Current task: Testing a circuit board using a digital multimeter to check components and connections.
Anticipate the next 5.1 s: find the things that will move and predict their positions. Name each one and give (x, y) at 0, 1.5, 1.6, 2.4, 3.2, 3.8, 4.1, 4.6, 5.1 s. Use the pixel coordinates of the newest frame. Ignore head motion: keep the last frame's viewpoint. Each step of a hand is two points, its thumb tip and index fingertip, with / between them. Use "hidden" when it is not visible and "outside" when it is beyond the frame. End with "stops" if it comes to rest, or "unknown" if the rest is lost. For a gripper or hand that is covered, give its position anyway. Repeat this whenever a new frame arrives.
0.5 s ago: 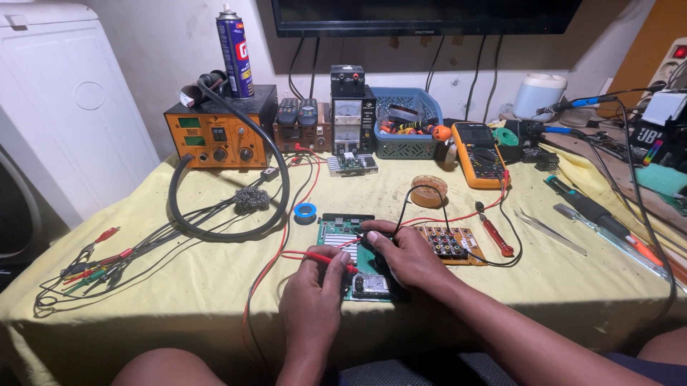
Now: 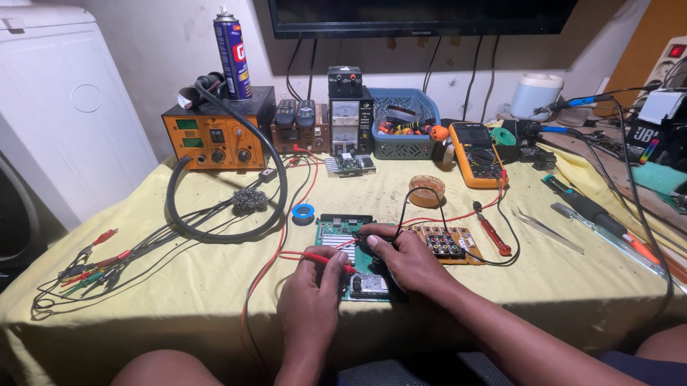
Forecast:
red multimeter probe: (323, 261) (325, 262) (325, 262) (414, 224) (442, 219) stops
black multimeter probe: (376, 238) (446, 251) (449, 250) (502, 242) (489, 250) (484, 262) stops
left hand: (340, 255)/(341, 264) (339, 256)/(341, 266) (338, 255)/(341, 266) (429, 223)/(430, 231) (457, 228)/(446, 233) (457, 225)/(447, 230) (455, 225)/(447, 230) (453, 231)/(447, 236) (454, 231)/(450, 236)
right hand: (371, 238)/(357, 232) (449, 239)/(430, 244) (436, 252)/(431, 243) (495, 234)/(486, 239) (468, 247)/(462, 245) (465, 261)/(458, 252) stops

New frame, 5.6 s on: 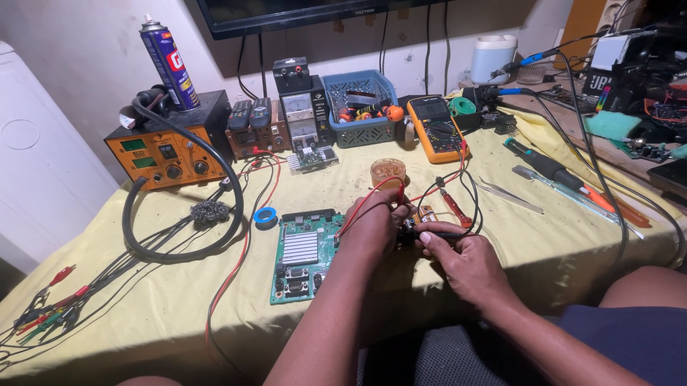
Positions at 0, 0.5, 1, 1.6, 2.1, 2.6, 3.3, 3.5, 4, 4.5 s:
red multimeter probe: (400, 197) (400, 196) (391, 204) (358, 197) (356, 205) (365, 201) stops
left hand: (407, 210)/(411, 211) (408, 208)/(410, 212) (404, 210)/(399, 217) (367, 196)/(372, 210) (364, 197)/(370, 210) (375, 198)/(381, 211) (377, 200)/(382, 212) (377, 199)/(382, 213) (378, 199)/(384, 212) (379, 202)/(382, 218)

